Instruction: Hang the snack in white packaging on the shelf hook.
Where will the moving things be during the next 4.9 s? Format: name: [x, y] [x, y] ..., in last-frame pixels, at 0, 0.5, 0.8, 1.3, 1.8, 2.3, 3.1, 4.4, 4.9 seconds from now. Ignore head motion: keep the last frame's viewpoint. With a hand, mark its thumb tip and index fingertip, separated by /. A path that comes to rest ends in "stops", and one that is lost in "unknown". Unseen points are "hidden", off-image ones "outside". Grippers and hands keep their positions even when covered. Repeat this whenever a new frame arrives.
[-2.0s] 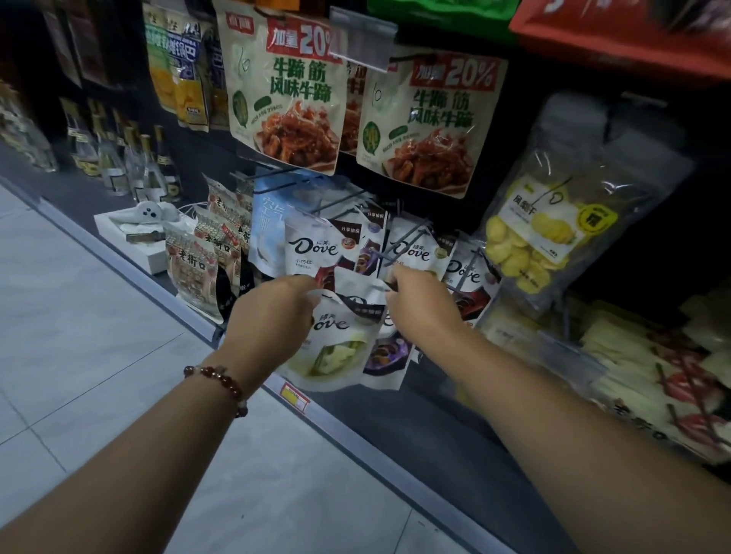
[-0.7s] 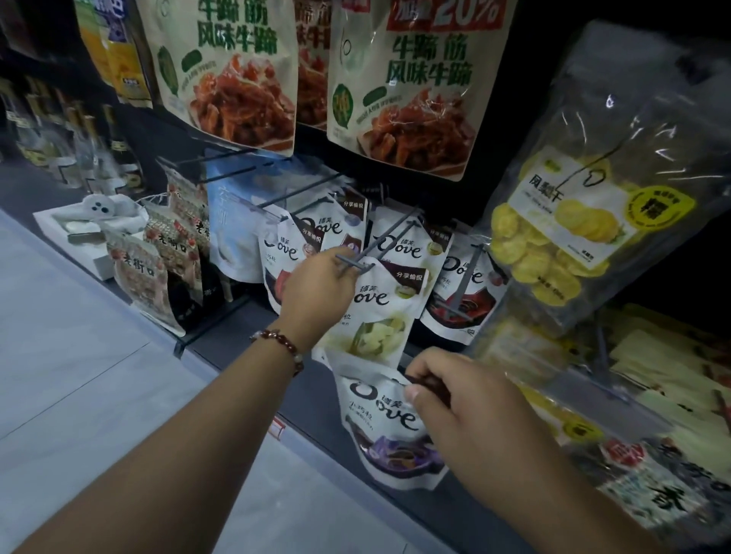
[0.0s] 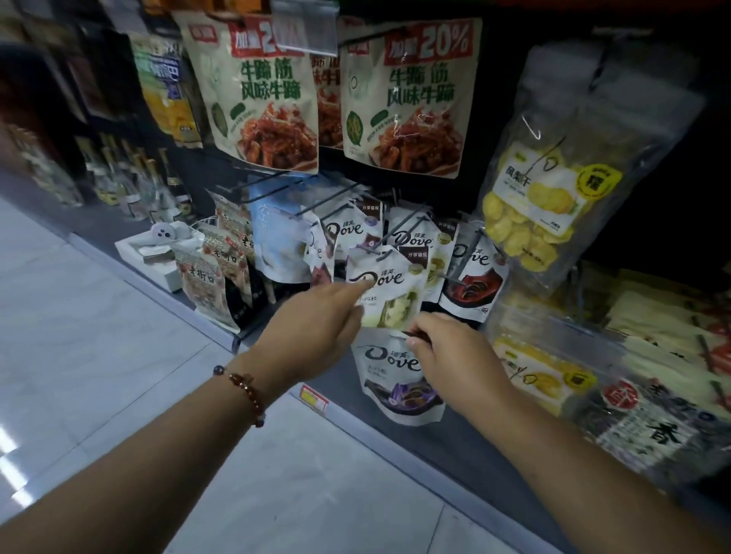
white Dove pouch with purple picture: [397, 377] [299, 427] [259, 377] [251, 304] [258, 332] [234, 359] [317, 362] [306, 367] [278, 338]
white Dove pouch with dark red picture: [320, 254] [320, 254] [320, 254] [308, 260] [311, 266] [353, 351] [444, 339] [420, 353] [431, 331]
left hand: [360, 306]/[372, 271] [270, 364]/[270, 368] [225, 331]/[227, 335] [226, 314]/[231, 320] [231, 304]/[237, 316] [194, 317]/[214, 317] [295, 298]/[298, 309] [286, 305]/[288, 318] [263, 278]/[270, 280]
right hand: [409, 333]/[406, 337] [313, 360]/[318, 358] [284, 290]/[298, 260] [323, 254]/[331, 211] [322, 237]/[322, 236] [338, 283]/[338, 291] [460, 292]/[460, 303] [393, 313]/[388, 254] [317, 280]/[325, 300]

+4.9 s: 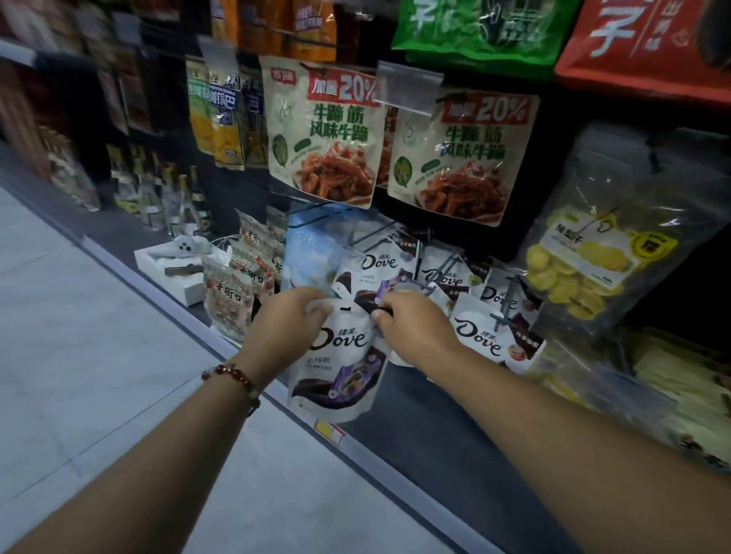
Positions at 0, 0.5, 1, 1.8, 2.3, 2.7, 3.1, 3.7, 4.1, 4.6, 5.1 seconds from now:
white Dove pouch with purple picture: [340, 360] [344, 310] [346, 304] [346, 307] [354, 290] stops
left hand: [328, 300]/[331, 303] [332, 267]/[330, 268] [335, 257]/[335, 257] [329, 254]/[332, 255] [310, 260]/[308, 232] [304, 243]/[289, 199] [281, 253]/[255, 188] outside outside outside outside/[290, 1]
right hand: [379, 308]/[388, 327] [367, 278]/[372, 290] [373, 267]/[374, 275] [379, 269]/[383, 263] [382, 260]/[384, 254] [367, 255]/[383, 215] [350, 289]/[358, 210] [305, 4]/outside outside outside [327, 23]/[351, 7]

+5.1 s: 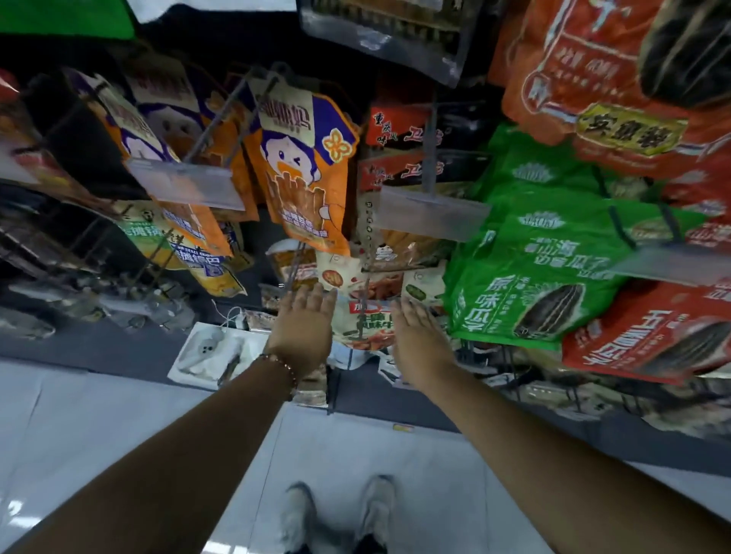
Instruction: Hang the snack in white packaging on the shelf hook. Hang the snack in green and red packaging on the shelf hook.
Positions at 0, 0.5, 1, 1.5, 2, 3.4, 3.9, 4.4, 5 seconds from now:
beef tendon pouch with red and green print: [365, 320] [362, 340] [355, 365] [389, 404] [472, 461] [450, 394] [450, 384] [447, 375] [540, 453]
left hand: [321, 322]/[330, 283] [309, 322]/[316, 321] [297, 342]/[309, 343] [327, 384]/[339, 385] [446, 434]/[429, 428] [437, 351]/[423, 351] [440, 340]/[429, 344] [434, 336]/[431, 314] [483, 422]/[462, 343]
right hand: [399, 338]/[396, 292] [408, 320]/[400, 320] [406, 355]/[396, 347] [452, 401]/[444, 394] [531, 436]/[521, 437] [487, 364]/[486, 372] [495, 346]/[489, 353] [494, 352]/[495, 346] [548, 429]/[570, 374]

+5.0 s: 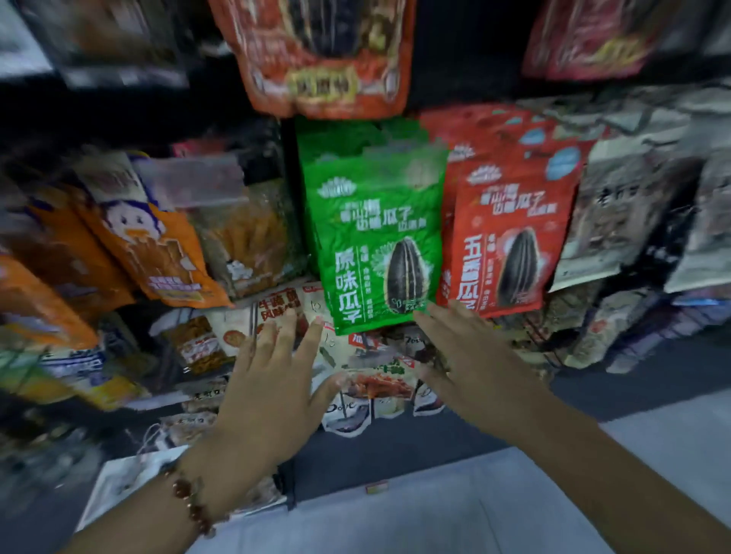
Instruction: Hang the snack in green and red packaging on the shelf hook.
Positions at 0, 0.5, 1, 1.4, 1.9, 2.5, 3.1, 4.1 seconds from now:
left hand: [347, 369]/[316, 310] [408, 190]/[328, 74] [329, 294]/[288, 155] [408, 257]/[373, 157] [505, 212]/[474, 154] [383, 292]/[372, 227] [365, 250]/[352, 185] [350, 250]/[326, 258]
right hand: [414, 356]/[414, 298] [616, 214]/[614, 91] [490, 318]/[506, 158] [582, 222]/[582, 124] [546, 204]/[526, 146] [419, 237]/[416, 179] [401, 230]/[404, 180] [397, 223]/[420, 247]

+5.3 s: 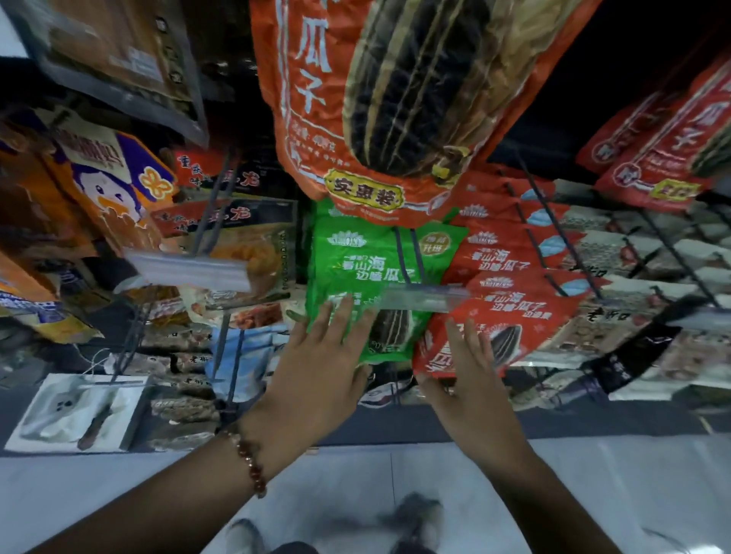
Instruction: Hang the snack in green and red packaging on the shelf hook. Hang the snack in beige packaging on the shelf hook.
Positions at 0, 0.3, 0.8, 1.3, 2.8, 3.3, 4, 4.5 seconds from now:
red sunflower seed bag: [503, 320] [503, 320] [515, 321] [512, 308] [491, 314] stops
beige Laojiekou snack bag: [605, 320] [605, 320] [605, 320] [605, 320] [605, 320] [605, 320] [605, 320] [607, 303]
left hand: [366, 357]/[367, 300] [457, 395]/[464, 336] [526, 343]/[511, 303] [534, 313]/[523, 255] [449, 339]/[430, 338] [462, 356]/[444, 308] [585, 380]/[599, 334] [612, 324]/[607, 281]
right hand: [417, 366]/[450, 311] [491, 368]/[512, 314] [558, 349]/[575, 292] [540, 309]/[560, 261] [511, 342]/[501, 351] [508, 355]/[528, 305] [632, 367]/[660, 325] [632, 317]/[639, 277]

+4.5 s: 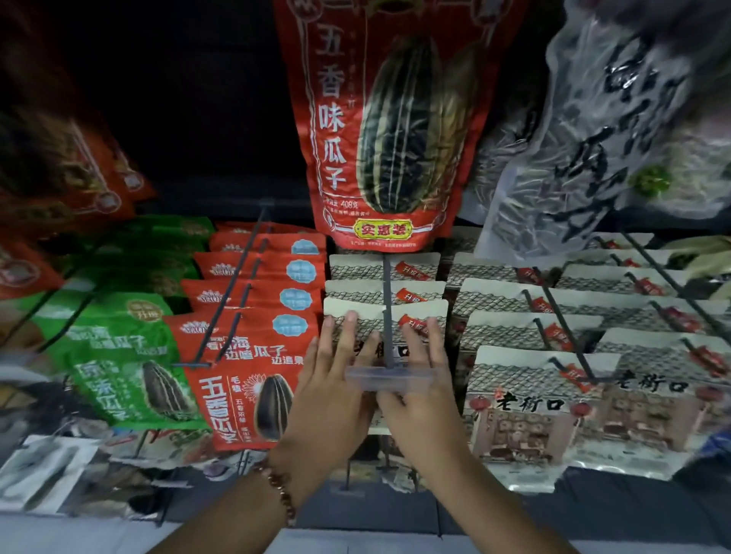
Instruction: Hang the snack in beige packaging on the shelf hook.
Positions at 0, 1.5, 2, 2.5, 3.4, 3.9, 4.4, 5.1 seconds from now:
beige Laojiekou snack bag: [651, 400] [651, 400] [651, 400] [651, 400] [651, 400] [651, 400] [641, 385] [611, 386]
left hand: [368, 386]/[369, 333] [432, 485]/[447, 426] [516, 405]/[521, 346] [538, 388]/[460, 357] [483, 452]/[462, 392] [575, 497]/[585, 431] [661, 438]/[664, 378] [652, 437]/[604, 394]
right hand: [376, 378]/[397, 327] [505, 458]/[528, 401] [557, 394]/[587, 327] [565, 366]/[568, 345] [589, 405]/[602, 395] [638, 479]/[644, 410] [681, 411]/[696, 346] [672, 398]/[679, 349]

